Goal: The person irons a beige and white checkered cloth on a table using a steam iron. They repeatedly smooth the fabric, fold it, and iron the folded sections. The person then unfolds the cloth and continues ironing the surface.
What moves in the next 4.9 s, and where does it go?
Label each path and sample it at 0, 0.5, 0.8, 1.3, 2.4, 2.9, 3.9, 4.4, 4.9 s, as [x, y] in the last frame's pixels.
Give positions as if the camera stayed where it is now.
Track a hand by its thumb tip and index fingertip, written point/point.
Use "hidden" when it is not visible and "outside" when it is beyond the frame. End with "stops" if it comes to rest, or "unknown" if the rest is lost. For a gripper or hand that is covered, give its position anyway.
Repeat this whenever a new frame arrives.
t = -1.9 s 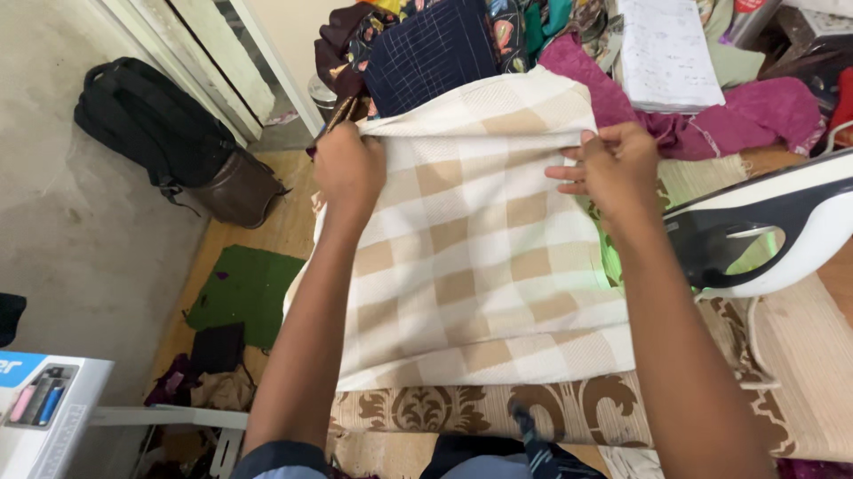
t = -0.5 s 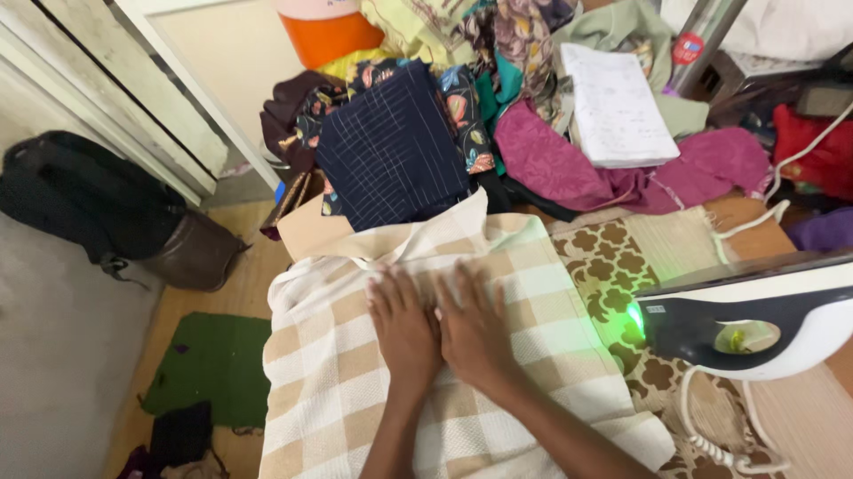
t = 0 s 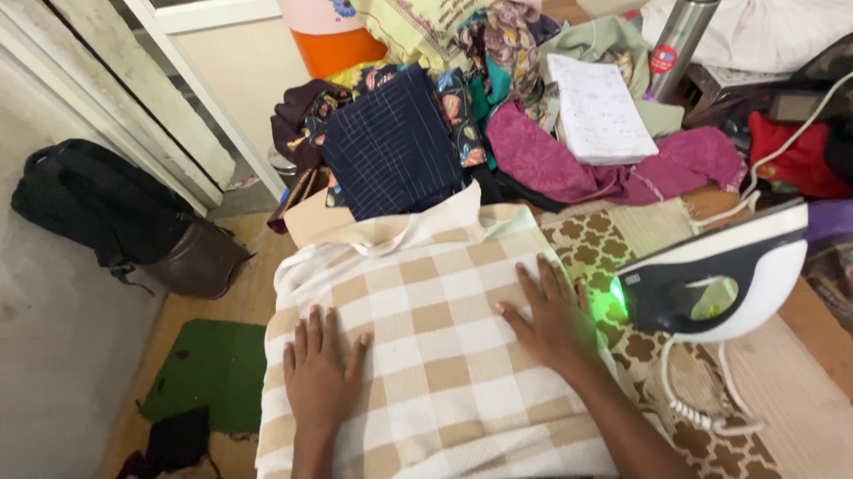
black and white steam iron: [713, 277] [713, 277] [713, 277] [713, 277] [716, 277] [711, 272] [554, 321] [544, 308] [509, 358]
left hand: [364, 336]/[330, 307] [448, 356]/[396, 304] [541, 372]/[513, 305] [586, 353]/[573, 295] [591, 367]/[563, 290] [584, 346]/[562, 287] [360, 347]/[337, 316] [359, 347]/[333, 316] [354, 340]/[329, 310]
right hand: [502, 309]/[523, 264] [504, 362]/[530, 304] [600, 381]/[633, 356] [615, 392]/[629, 398] [671, 296]/[733, 279] [694, 277]/[715, 273] [522, 287]/[532, 267] [525, 292]/[544, 271] [477, 333]/[521, 322]

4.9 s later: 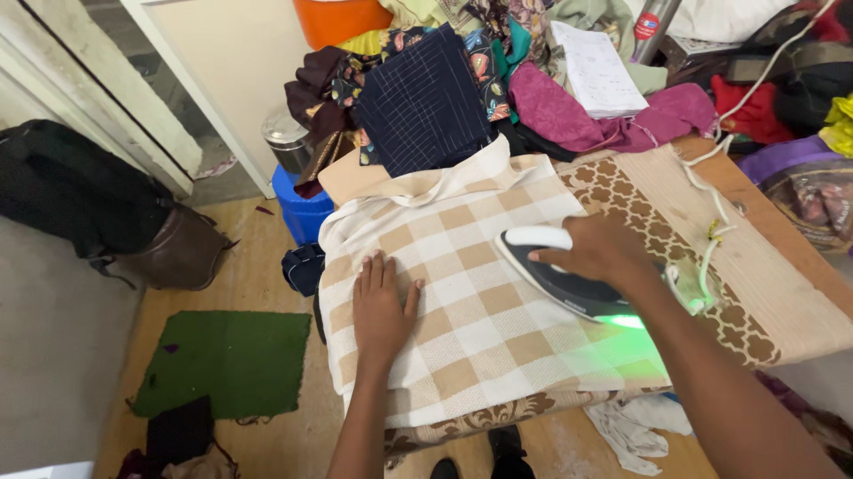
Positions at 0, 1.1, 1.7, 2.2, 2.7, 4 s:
black and white steam iron: [570, 274] [575, 257] [530, 243] [469, 247] [458, 277] [585, 279]
left hand: [418, 282]/[389, 259] [421, 284]/[388, 261] [420, 286]/[388, 263] [419, 291]/[380, 264] [381, 282]/[349, 260] [433, 308]/[400, 272]
right hand: [536, 260]/[569, 250] [530, 225]/[567, 230] [487, 220]/[517, 220] [423, 240]/[457, 222] [409, 279]/[441, 256] [548, 243]/[585, 249]

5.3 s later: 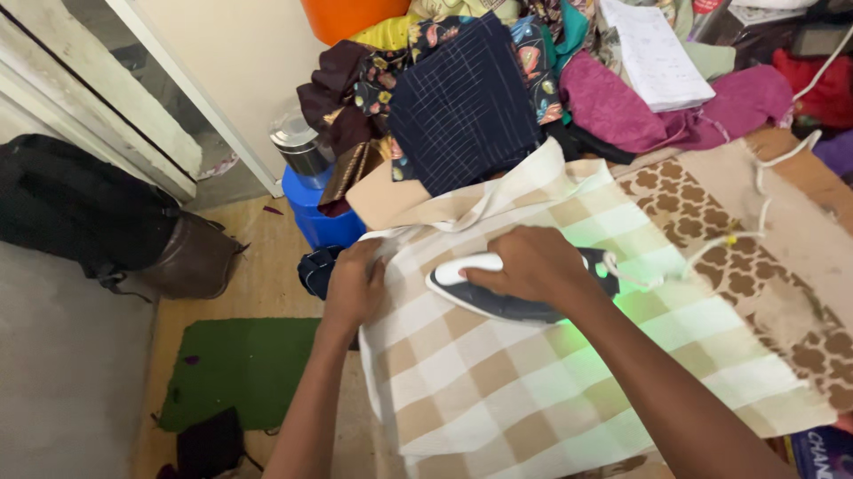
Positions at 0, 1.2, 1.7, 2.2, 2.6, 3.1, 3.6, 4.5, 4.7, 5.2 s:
beige and white checkered cloth: [553, 333] [558, 336] [524, 319] stops
black and white steam iron: [520, 283] [460, 322] [497, 361] [625, 346] [643, 320] [687, 294] [657, 323] [646, 245] [635, 241] [702, 317]
left hand: [382, 262]/[379, 239] [368, 252]/[372, 250] [389, 260]/[420, 255] [452, 291]/[449, 259] [552, 255]/[571, 225] [572, 263]/[578, 234] [559, 266]/[579, 232] [569, 259]/[554, 218] stops
right hand: [466, 275]/[500, 265] [402, 321]/[445, 308] [439, 364]/[486, 357] [575, 305]/[620, 328] [597, 276]/[644, 309] [653, 239]/[692, 277] [618, 267]/[654, 306] [608, 192]/[641, 229] [599, 191]/[631, 227] [661, 262]/[706, 292]

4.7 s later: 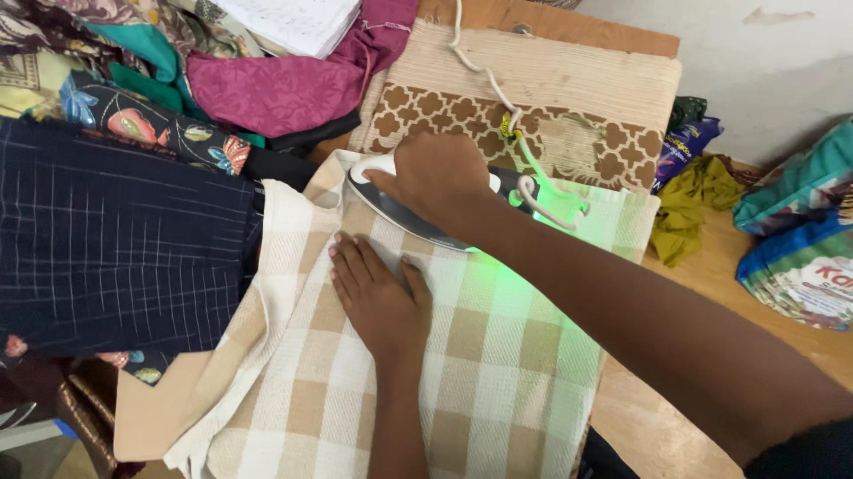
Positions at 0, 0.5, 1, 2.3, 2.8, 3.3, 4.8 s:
beige and white checkered cloth: [420, 333] [420, 333] [420, 333] [420, 333] [420, 333] [420, 333] [377, 304]
black and white steam iron: [440, 202] [543, 226] [562, 225] outside [540, 32] [550, 38] [550, 38]
left hand: [404, 262]/[355, 236] [404, 264]/[354, 239] [405, 259]/[359, 238] [533, 158]/[463, 142] [520, 144]/[468, 133] [404, 357]/[384, 371] [204, 424]/[162, 433]
right hand: [366, 181]/[423, 183] [477, 207]/[526, 190] [494, 201]/[555, 202] outside/[607, 0] [577, 25]/[562, 36] [633, 99]/[670, 63] [427, 201]/[409, 118]

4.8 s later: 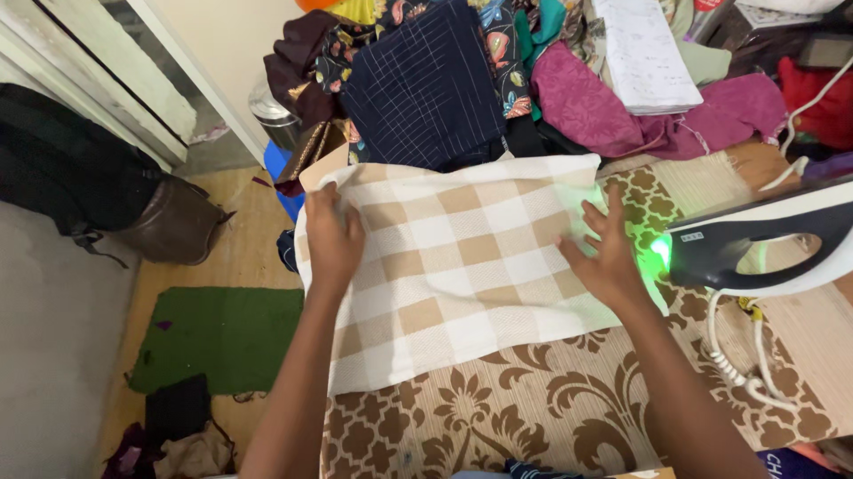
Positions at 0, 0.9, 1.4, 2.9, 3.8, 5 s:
beige and white checkered cloth: [467, 266] [460, 273] [465, 301] stops
black and white steam iron: [766, 242] [766, 242] [766, 242] [766, 242] [766, 242] [598, 360]
left hand: [348, 205]/[335, 187] [374, 397]/[372, 376] [324, 436]/[323, 406] [482, 378]/[492, 343] [502, 368]/[461, 306] [383, 341]/[351, 305]
right hand: [563, 243]/[609, 191] [612, 374]/[615, 342] [667, 404]/[620, 360] [507, 377]/[509, 335] [726, 276]/[833, 264] [562, 376]/[574, 346]

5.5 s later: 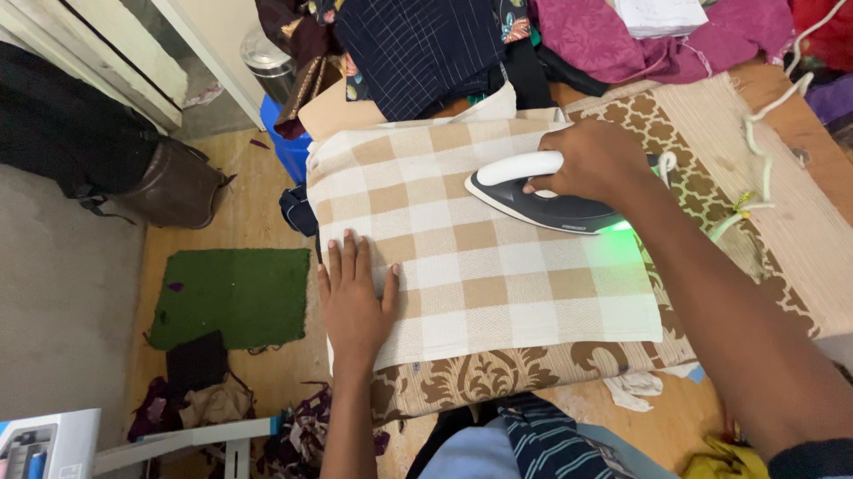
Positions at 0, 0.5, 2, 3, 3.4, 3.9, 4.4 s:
black and white steam iron: [560, 193] [563, 197] [528, 296] [593, 284] [524, 302] [473, 319] [437, 264]
left hand: [392, 269]/[361, 239] [393, 269]/[362, 239] [400, 276]/[369, 238] [373, 280]/[370, 242] [360, 276]/[364, 243] [319, 265]/[332, 245] [314, 265]/[322, 244]
right hand: [532, 195]/[544, 162] [535, 201]/[550, 167] [509, 310]/[512, 271] [577, 307]/[579, 274] [518, 335]/[512, 300] [457, 353]/[454, 323] [424, 293]/[420, 261]

